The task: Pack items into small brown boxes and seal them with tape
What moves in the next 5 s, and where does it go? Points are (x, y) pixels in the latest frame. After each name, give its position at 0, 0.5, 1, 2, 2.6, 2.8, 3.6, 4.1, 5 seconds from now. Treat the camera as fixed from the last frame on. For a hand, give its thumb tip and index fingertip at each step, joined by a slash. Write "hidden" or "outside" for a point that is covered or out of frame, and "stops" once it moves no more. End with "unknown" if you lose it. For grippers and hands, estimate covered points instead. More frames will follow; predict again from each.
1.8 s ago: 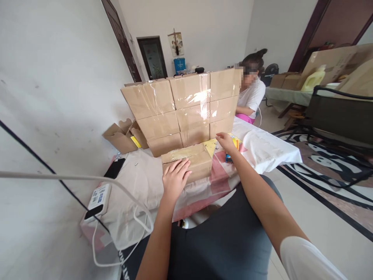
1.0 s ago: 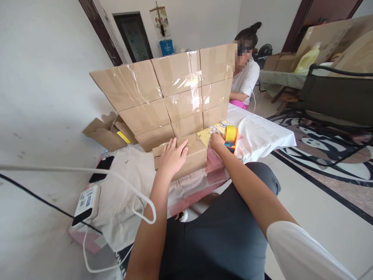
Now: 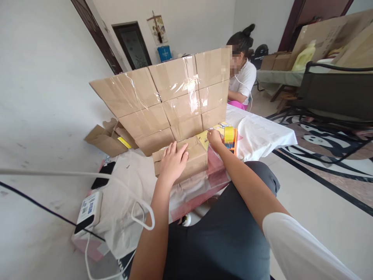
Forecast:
small brown cardboard box: (184, 159) (184, 159) (181, 163) (183, 163) (176, 160) (177, 161) (176, 162) (175, 166) (167, 166)
left hand: (185, 152)/(186, 145) (185, 153)/(185, 145) (177, 154)/(179, 145) (183, 156)/(183, 148) (166, 154)/(166, 145) (167, 153)/(168, 145) (176, 152)/(176, 146) (189, 143)/(184, 136) (200, 148)/(194, 158)

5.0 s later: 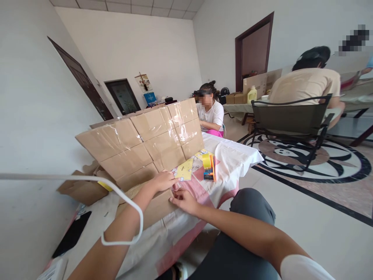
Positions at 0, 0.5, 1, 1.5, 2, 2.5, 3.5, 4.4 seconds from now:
small brown cardboard box: (149, 204) (151, 203) (151, 205) (150, 209) (147, 211) (147, 212) (152, 207) (146, 210)
right hand: (170, 200)/(175, 202) (170, 200)/(174, 202) (169, 200)/(173, 202) (168, 203)/(168, 202) (168, 208)/(171, 202) (169, 206)/(172, 200) (176, 191)/(176, 191) (176, 197)/(176, 197)

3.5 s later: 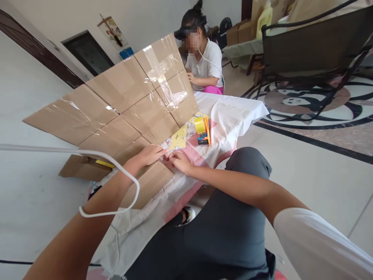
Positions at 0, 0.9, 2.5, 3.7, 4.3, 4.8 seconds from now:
small brown cardboard box: (147, 179) (141, 182) (137, 188) stops
right hand: (170, 160)/(170, 161) (170, 167)/(169, 166) (164, 175)/(168, 174) (159, 176)/(166, 175) (164, 163)/(164, 167) (166, 164)/(166, 167)

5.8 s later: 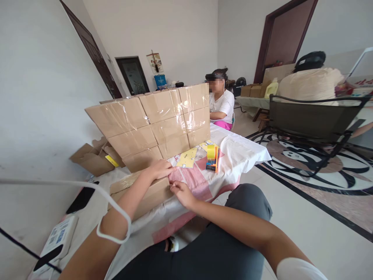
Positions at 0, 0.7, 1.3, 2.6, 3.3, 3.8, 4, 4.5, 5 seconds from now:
right hand: (171, 188)/(174, 191) (172, 183)/(174, 184) (174, 180)/(173, 183) (171, 181)/(173, 181) (188, 157)/(187, 159) (203, 135)/(205, 137) (213, 139)/(211, 141) (210, 142)/(210, 143) (221, 136)/(222, 140)

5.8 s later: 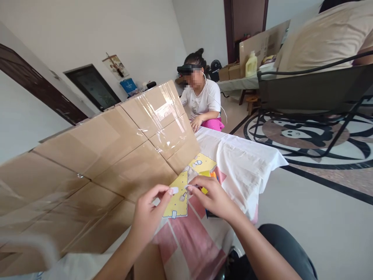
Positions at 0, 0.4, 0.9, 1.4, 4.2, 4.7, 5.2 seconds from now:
small brown cardboard box: (137, 263) (137, 263) (137, 263) (137, 263) outside (233, 155) (201, 138)
strip of clear tape: (181, 189) (179, 180) (163, 200) (128, 253) hidden hidden hidden
left hand: (172, 189)/(172, 196) (144, 203)/(144, 207) (143, 216)/(145, 217) (105, 256)/(101, 251) unknown
right hand: (188, 188)/(187, 197) (214, 159)/(210, 159) (184, 186)/(181, 182) (160, 248)/(161, 253) outside/(163, 211) (232, 163)/(250, 146) (201, 140)/(204, 121)

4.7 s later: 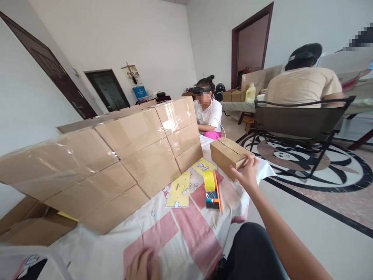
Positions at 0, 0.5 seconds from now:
small brown cardboard box: (231, 158) (207, 143)
right hand: (230, 165)/(245, 153) (205, 145)/(209, 131)

